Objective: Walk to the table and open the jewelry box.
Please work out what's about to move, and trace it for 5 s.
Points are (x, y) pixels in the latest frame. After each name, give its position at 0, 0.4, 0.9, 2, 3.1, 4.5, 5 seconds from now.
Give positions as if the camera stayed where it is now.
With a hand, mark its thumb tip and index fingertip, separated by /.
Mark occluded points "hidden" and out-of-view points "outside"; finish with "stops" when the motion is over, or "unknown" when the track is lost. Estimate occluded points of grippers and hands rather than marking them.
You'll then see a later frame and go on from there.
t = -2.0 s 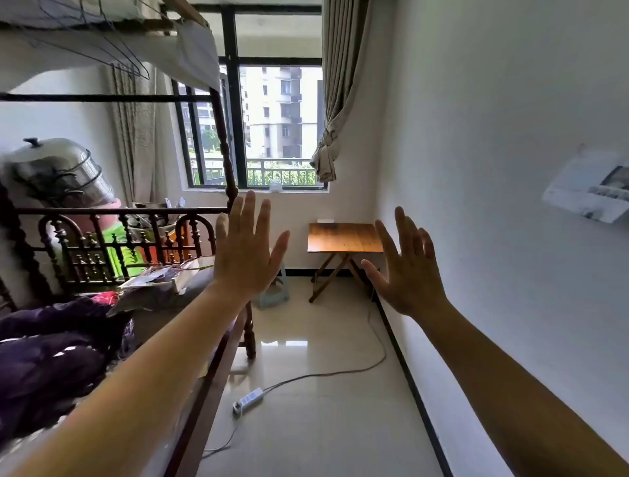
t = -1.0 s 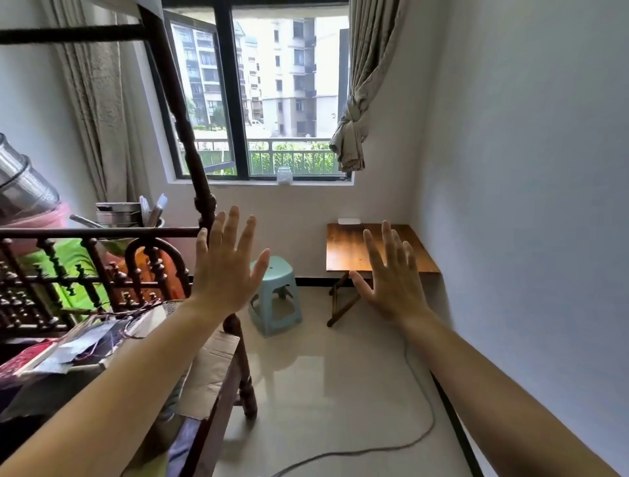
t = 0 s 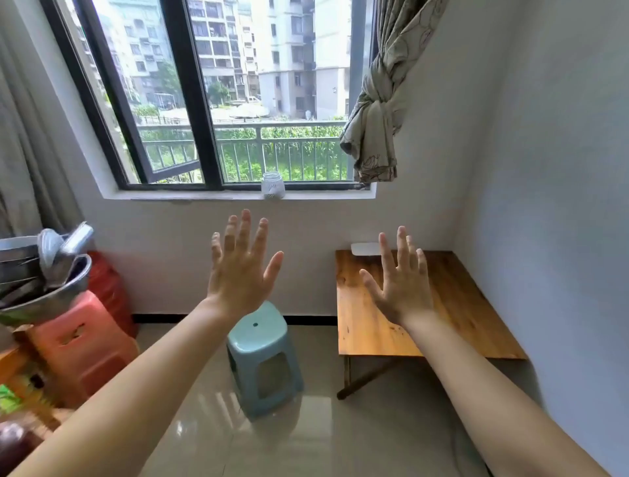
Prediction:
clear jewelry box with white lid: (367, 251) (367, 251) (367, 251) (367, 251) (366, 250) (368, 279) (364, 273)
left hand: (280, 254)/(261, 221) (281, 216)/(270, 197) (330, 204)/(329, 193) (378, 243)/(381, 240) (353, 252)/(355, 245) (353, 276)/(368, 265) (362, 252)/(365, 261)
right hand: (365, 270)/(384, 235) (333, 232)/(344, 206) (366, 228)/(384, 213) (406, 255)/(425, 254) (371, 258)/(382, 256) (362, 281)/(376, 290) (361, 281)/(375, 284)

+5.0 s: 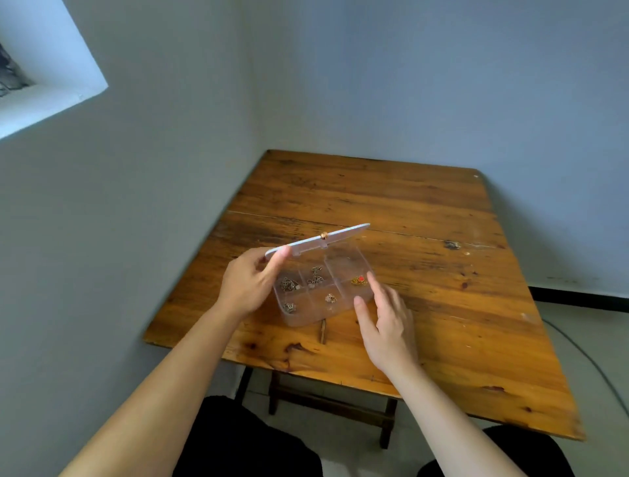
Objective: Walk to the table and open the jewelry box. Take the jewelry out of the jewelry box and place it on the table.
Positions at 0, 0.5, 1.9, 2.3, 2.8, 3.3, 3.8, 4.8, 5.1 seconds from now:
clear jewelry box with white lid: (320, 280) (313, 271) stops
dark silver necklace with round pendant: (289, 284) (289, 284) (296, 286) (296, 287) (300, 262) (419, 243) (425, 301) (419, 300) (418, 300)
thin silver necklace with pale pendant: (316, 277) (316, 277) (313, 276) (311, 280) (380, 223) (469, 293) (470, 299) stops
left hand: (284, 247)/(282, 263) (266, 251)/(264, 254) (273, 282)/(280, 274) (274, 282)/(280, 276) (296, 239)/(299, 232) (407, 214)/(411, 210) (419, 294)/(420, 290) (317, 306)/(299, 296) (307, 317)/(303, 290)
right hand: (361, 296)/(371, 269) (359, 297)/(369, 270) (316, 273)/(313, 260) (322, 271)/(316, 274) (403, 193)/(394, 196) (484, 266)/(477, 265) (490, 300)/(483, 284) (414, 277)/(399, 257) (344, 301)/(320, 282)

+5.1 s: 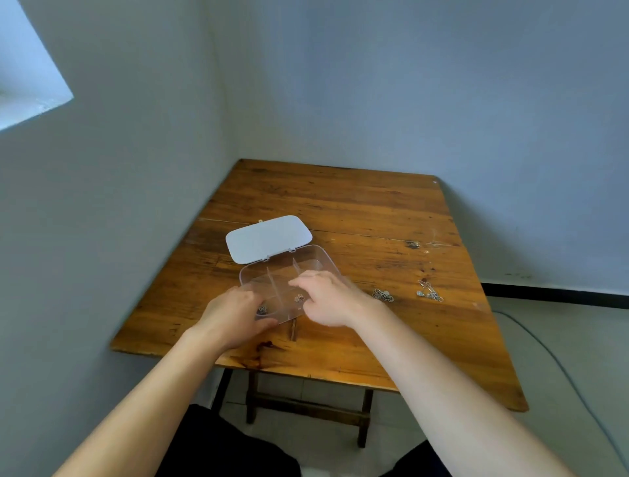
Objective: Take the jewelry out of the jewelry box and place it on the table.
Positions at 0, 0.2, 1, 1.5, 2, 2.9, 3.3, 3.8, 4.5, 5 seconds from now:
small silver chain with charm: (261, 310) hidden hidden hidden (278, 292) (397, 307) (383, 328) hidden hidden hidden
small rose-silver chain: (299, 298) (299, 298) hidden hidden (316, 283) (441, 338) stops
left hand: (278, 316)/(274, 291) (269, 310)/(262, 299) (267, 314)/(267, 312) (271, 316)/(270, 313) (280, 288)/(271, 286) (402, 297)/(396, 297) (380, 321)/(380, 312) (289, 281)/(283, 271) (285, 284)/(281, 275) (286, 285)/(280, 279)
right hand: (312, 298)/(290, 282) (305, 303)/(290, 292) (296, 308)/(295, 305) (293, 300)/(285, 285) (309, 269)/(316, 252) (439, 322)/(451, 312) (441, 319)/(444, 309) (353, 287)/(336, 267) (334, 291)/(324, 292) (324, 301)/(309, 287)

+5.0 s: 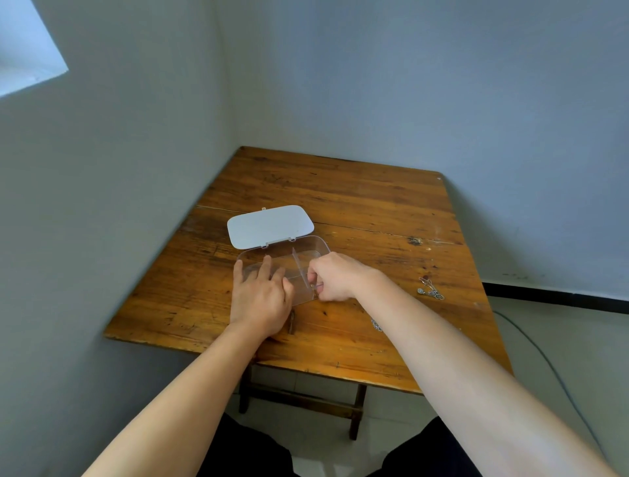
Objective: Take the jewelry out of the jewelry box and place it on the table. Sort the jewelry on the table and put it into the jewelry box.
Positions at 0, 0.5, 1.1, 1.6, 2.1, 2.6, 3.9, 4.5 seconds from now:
dark silver necklace with round pendant: (382, 292) (382, 292) (382, 292) (382, 292) (382, 292) (382, 292) (380, 278) (287, 211)
thin silver necklace with pale pendant: (429, 289) (429, 289) (429, 289) (429, 289) (429, 289) (429, 289) (435, 291) (376, 226)
gold chain with red charm: hidden (318, 289) (358, 232) (412, 251) (407, 263) stops
left hand: (285, 277)/(279, 271) (285, 277)/(279, 271) (286, 277)/(281, 269) (338, 256)/(332, 242) (370, 286)/(371, 266) (368, 284)/(374, 268) (362, 249)/(368, 251) (263, 166)/(276, 163)
right hand: (323, 295)/(309, 281) (316, 298)/(314, 290) (350, 231)/(354, 232) (403, 250)/(404, 246) (410, 266)/(401, 254) (442, 304)/(445, 288) (454, 267)/(445, 267) (406, 181)/(398, 181)

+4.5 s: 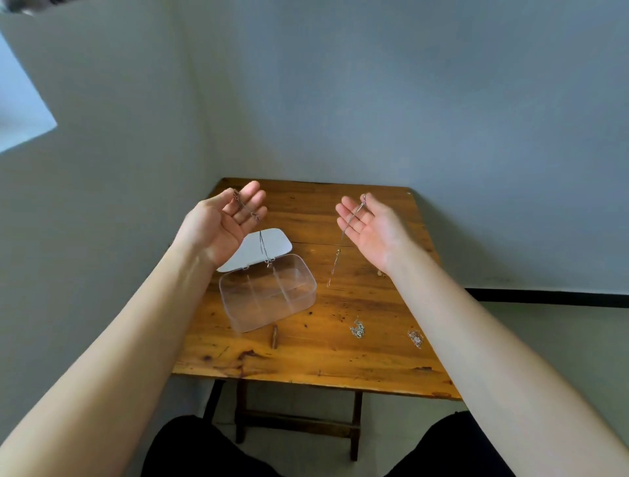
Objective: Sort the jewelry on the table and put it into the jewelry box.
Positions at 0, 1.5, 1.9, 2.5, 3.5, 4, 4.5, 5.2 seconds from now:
dark silver necklace with round pendant: (259, 232) (241, 291) stops
thin silver necklace with pale pendant: (342, 239) (297, 278) stops
small silver chain with charm: (358, 329) (358, 329) (358, 329) hidden hidden (244, 314) stops
small rose-silver chain: (415, 338) (415, 338) (415, 338) hidden (302, 248) (265, 279) (265, 285) (265, 285)
gold chain with red charm: (385, 274) (385, 274) (385, 274) (385, 274) (385, 274) (385, 274) (385, 274) (379, 251)
left hand: (235, 194)/(246, 191) (237, 270)/(243, 265) (341, 306)/(345, 298) (358, 326)/(358, 326) (243, 287)/(247, 292) (239, 301)/(243, 300) (243, 289)/(242, 288) (350, 285)/(349, 267)
right hand: (364, 197)/(357, 198) (304, 253)/(297, 255) (399, 288)/(392, 284) (405, 342)/(408, 336) (310, 226)/(302, 235) (264, 265)/(262, 271) (322, 262)/(318, 257) (389, 275)/(382, 272)

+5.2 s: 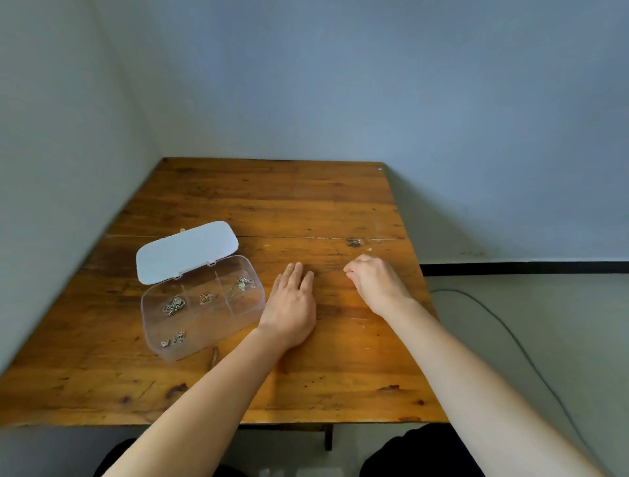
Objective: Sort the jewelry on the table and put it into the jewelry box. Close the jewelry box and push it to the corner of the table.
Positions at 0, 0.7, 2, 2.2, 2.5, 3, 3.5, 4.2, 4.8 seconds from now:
clear jewelry box with white lid: (198, 292) (198, 292) (197, 288) (206, 288) (202, 284) (213, 295) (214, 291) (152, 268) (100, 266)
gold chain with red charm: (344, 244) (338, 220) (343, 226) stops
left hand: (309, 289)/(308, 265) (313, 271)/(308, 252) (133, 278)/(105, 277) (129, 265)/(114, 269) (111, 239)/(107, 236) (140, 322)/(146, 302) (184, 340)/(181, 301) (161, 300)/(121, 271) (114, 287)/(66, 270)
right hand: (355, 272)/(348, 268) (343, 206)/(340, 204) (205, 319)/(254, 262) (206, 320)/(255, 260) (211, 316)/(258, 260) (219, 316)/(264, 266) (229, 318)/(275, 265) (234, 312)/(245, 285) (234, 311)/(246, 285)

